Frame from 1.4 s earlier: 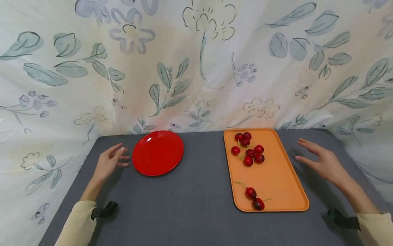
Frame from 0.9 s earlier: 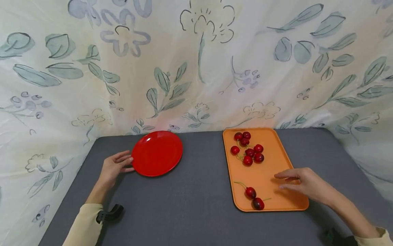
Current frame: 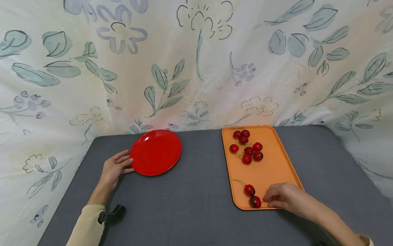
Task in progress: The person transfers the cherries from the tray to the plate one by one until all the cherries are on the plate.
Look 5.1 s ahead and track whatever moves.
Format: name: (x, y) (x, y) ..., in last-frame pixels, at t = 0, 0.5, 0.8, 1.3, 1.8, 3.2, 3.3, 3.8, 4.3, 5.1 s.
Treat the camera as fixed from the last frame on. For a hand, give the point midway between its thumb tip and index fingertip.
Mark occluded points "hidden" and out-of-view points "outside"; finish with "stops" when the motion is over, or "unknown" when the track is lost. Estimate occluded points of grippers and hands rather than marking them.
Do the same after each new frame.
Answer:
red cherry with stem: (255, 202) (256, 202) (256, 202) (260, 194) (245, 155) (164, 138) (160, 138) (158, 141) (156, 143) (164, 153)
right hand: (267, 207) (269, 214) (271, 212) (274, 184) (266, 149) (179, 135) (175, 137) (169, 137) (169, 136) (190, 144)

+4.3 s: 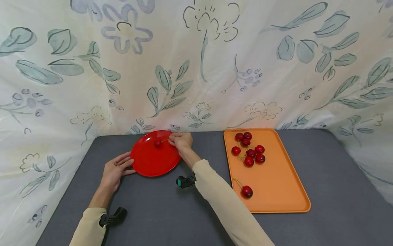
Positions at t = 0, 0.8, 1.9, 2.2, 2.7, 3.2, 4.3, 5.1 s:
red cherry with stem: (157, 142) (164, 151) stops
red cherry with stem: (247, 192) hidden (246, 193) (246, 195) (234, 173) (210, 145) (170, 157) (168, 158)
right hand: (171, 135) (193, 143) (235, 181) (237, 182) (234, 157) (217, 134) (175, 144) (173, 146)

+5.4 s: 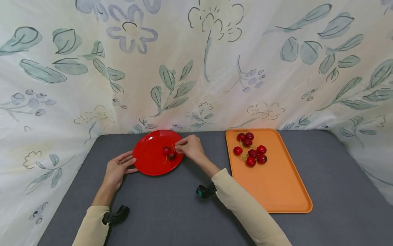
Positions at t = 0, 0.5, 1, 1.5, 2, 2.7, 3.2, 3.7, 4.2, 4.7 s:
red cherry with stem: (247, 142) (247, 142) (247, 142) (247, 142) (247, 142) (246, 141) (247, 139) (233, 128) (212, 129) (190, 137)
right hand: (176, 146) (195, 138) (228, 131) (255, 143) (254, 148) (252, 149) (252, 146) (239, 134) (219, 135) (197, 143)

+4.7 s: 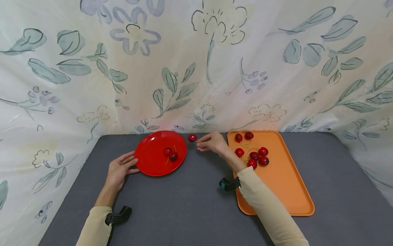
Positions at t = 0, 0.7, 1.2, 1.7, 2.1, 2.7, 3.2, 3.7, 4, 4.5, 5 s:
red cherry with stem: (192, 138) (177, 147) stops
red cherry with stem: (238, 138) (238, 138) (238, 138) (238, 138) (238, 138) (238, 138) (238, 138) (242, 136) (235, 135) (217, 134) (200, 132)
right hand: (198, 144) (181, 152) (180, 152) (184, 148) (205, 132) (244, 139) (248, 142) (253, 142) (245, 138) (228, 135) (210, 134)

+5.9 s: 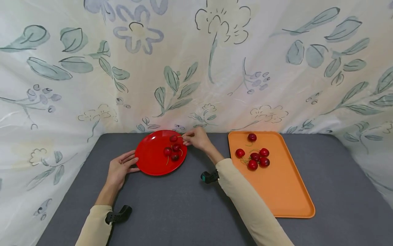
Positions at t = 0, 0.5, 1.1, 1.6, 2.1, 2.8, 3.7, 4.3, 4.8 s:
red cherry with stem: (174, 139) (168, 144) stops
red cherry with stem: (264, 152) (264, 152) (264, 152) (264, 152) (264, 152) (264, 152) (259, 147) (228, 139) (203, 145)
right hand: (184, 138) (179, 143) (181, 141) (180, 130) (218, 137) (253, 149) (253, 139) (229, 128) (206, 135)

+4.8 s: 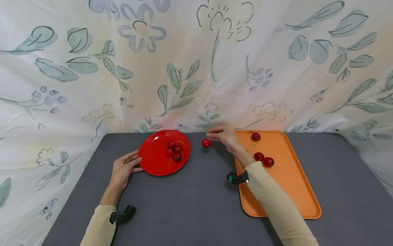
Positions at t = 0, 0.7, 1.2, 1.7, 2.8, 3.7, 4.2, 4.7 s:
red cherry with stem: (206, 143) (186, 149) (180, 152) stops
red cherry with stem: (255, 137) (255, 137) (255, 137) (255, 137) (255, 137) (254, 136) (252, 135) (237, 128)
right hand: (209, 133) (189, 140) (182, 142) (184, 140) (244, 122) (258, 143) (257, 141) (243, 133)

